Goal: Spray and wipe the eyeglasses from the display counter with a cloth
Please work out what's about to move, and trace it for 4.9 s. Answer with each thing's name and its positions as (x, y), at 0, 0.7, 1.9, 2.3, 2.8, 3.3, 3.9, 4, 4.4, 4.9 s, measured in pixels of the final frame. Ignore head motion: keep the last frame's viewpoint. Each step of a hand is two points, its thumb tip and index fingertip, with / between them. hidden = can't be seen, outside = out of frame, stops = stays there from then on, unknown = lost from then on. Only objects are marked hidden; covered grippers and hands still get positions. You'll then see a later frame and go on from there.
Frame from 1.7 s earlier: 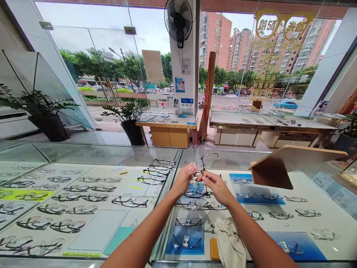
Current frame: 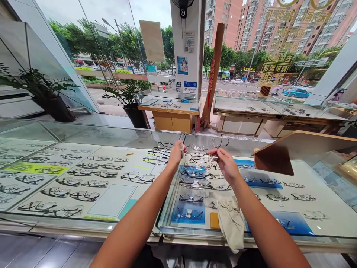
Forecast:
black thin-rimmed eyeglasses: (216, 150) (218, 150) (225, 147) (226, 147) (221, 148) (210, 154) (210, 157) (209, 157) (208, 157) (207, 159)
beige cleaning cloth: (230, 220) (230, 220) (236, 223) (230, 190) (202, 146) (204, 149) (204, 151) (204, 151) (204, 153) (202, 154)
left hand: (180, 140)/(185, 148) (180, 143)/(184, 149) (231, 231)/(237, 219) (227, 180)/(225, 183) (200, 145)/(197, 143) (199, 144)/(201, 147) (208, 152)/(208, 152) (209, 153)/(208, 153) (204, 147)/(207, 155) (203, 147)/(204, 151)
right hand: (217, 150)/(211, 154) (218, 149)/(213, 153) (224, 146)/(220, 148) (225, 146)/(221, 148) (220, 150)/(215, 153) (209, 156)/(205, 162) (208, 160)/(205, 166) stops

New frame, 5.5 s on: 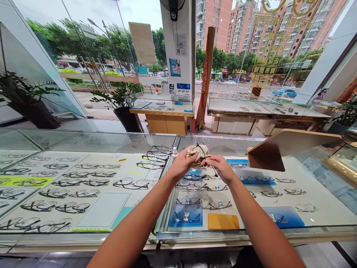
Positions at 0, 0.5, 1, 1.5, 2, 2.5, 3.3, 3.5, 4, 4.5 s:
black thin-rimmed eyeglasses: (205, 158) (202, 159) (200, 161) (201, 160) (214, 152) (207, 153) stops
beige cleaning cloth: (198, 154) (197, 156) (196, 156) (196, 155) (206, 165) (205, 167) (204, 165) stops
left hand: (201, 155)/(202, 152) (197, 151)/(199, 153) (196, 149)/(198, 154) (195, 148)/(200, 152) (205, 154)/(211, 158) (210, 161)/(211, 163) (210, 161)/(211, 157) (206, 158)/(209, 160) (207, 159)/(210, 161) (207, 157)/(207, 164)
right hand: (204, 161)/(201, 166) (202, 162)/(199, 168) (200, 164)/(198, 167) (201, 164)/(200, 165) (215, 152)/(214, 152) (210, 155)/(209, 155) stops

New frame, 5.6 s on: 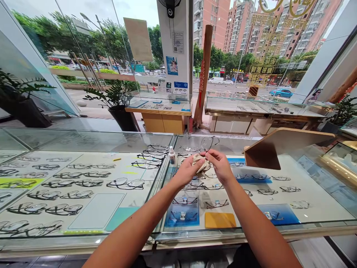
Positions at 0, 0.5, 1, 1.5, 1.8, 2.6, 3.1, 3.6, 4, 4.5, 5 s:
black thin-rimmed eyeglasses: (205, 152) (205, 153) (204, 152) (205, 152) (205, 153) (222, 147) (216, 146) (200, 151) (199, 153) (197, 153) (196, 147)
beige cleaning cloth: (200, 164) (199, 164) (200, 165) (202, 166) (201, 165) (218, 191) (218, 200) stops
left hand: (205, 159)/(207, 157) (205, 160)/(207, 157) (208, 163)/(207, 157) (207, 162)/(208, 158) (205, 157)/(207, 160) (220, 188)/(215, 180) (207, 162)/(204, 163) (202, 159)/(194, 140) (202, 159)/(197, 144) (202, 159)/(197, 144) (193, 150)/(180, 140)
right hand: (206, 154)/(204, 156) (206, 154)/(203, 156) (206, 154)/(204, 155) (207, 154)/(205, 155) (205, 157)/(203, 157) (225, 144)/(223, 145) (219, 146)/(218, 148) (209, 155)/(208, 158) (208, 157)/(208, 160) (209, 157)/(208, 160) (209, 152)/(216, 145)

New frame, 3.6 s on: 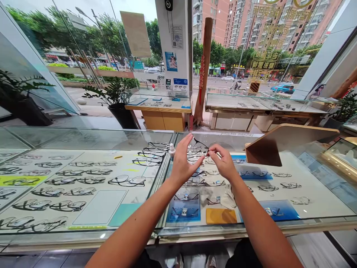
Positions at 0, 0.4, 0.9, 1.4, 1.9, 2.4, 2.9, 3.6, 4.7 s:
left hand: (203, 156)/(195, 137) (203, 156)/(197, 140) (203, 156)/(197, 141) (194, 147)/(180, 137) (195, 148)/(182, 138) (195, 148)/(180, 135) (194, 147)/(183, 136) (202, 154)/(196, 137) (199, 151)/(197, 152)
right hand: (210, 152)/(209, 155) (209, 153)/(208, 157) (210, 153)/(209, 157) (210, 149)/(216, 142) (217, 143)/(214, 142) (215, 144)/(212, 146) (214, 144)/(209, 145) (210, 149)/(209, 154) (211, 148)/(217, 156)

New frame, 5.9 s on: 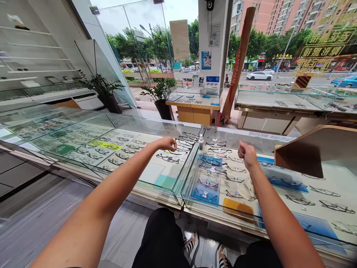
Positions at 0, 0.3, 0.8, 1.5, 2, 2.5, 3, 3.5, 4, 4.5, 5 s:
black thin-rimmed eyeglasses: (170, 155) (171, 153) (171, 154) (177, 151) stops
dark-framed eyeglasses: (180, 150) (180, 150) (180, 150) (180, 150) (184, 141) (203, 128) (228, 141) stops
left hand: (174, 152)/(175, 150) (175, 152)/(175, 150) (175, 153)/(175, 151) (180, 145)/(181, 146) (177, 139)/(177, 141) (201, 130)/(198, 131) (226, 143)/(223, 144) stops
right hand: (239, 141)/(247, 153) (239, 141)/(246, 152) (240, 141)/(247, 153) (243, 140)/(246, 152) (245, 139)/(243, 151) (249, 136)/(246, 153) (232, 149)/(239, 146) (230, 148)/(238, 148) stops

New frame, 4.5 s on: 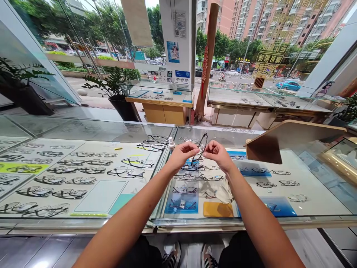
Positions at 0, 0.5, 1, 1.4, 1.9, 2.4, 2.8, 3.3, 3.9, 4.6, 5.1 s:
small white spray bottle: (171, 144) (171, 144) (171, 144) (171, 144) (171, 144) (171, 144) (171, 144) (171, 144) (171, 144) (174, 141) (175, 137)
dark-framed eyeglasses: (200, 149) (200, 148) (197, 144) (195, 142) (196, 144) (195, 142) (198, 143) (200, 146) (212, 141) (213, 140) (203, 138)
left hand: (200, 151)/(197, 152) (200, 150)/(196, 150) (191, 141)/(186, 142) (190, 141)/(186, 141) (194, 145)/(193, 146) (193, 146)/(194, 146) (196, 147)/(196, 149) (199, 150)/(198, 151) (179, 141)/(174, 132) (178, 139)/(178, 141) (182, 139)/(179, 135)
right hand: (203, 155)/(212, 151) (202, 153)/(212, 151) (210, 145)/(218, 147) (209, 144)/(217, 148) (201, 150)/(198, 147) (205, 147)/(206, 135) (207, 147)/(207, 135) (197, 155)/(194, 150) (207, 145)/(204, 146) (209, 144)/(206, 145) (202, 141)/(199, 143)

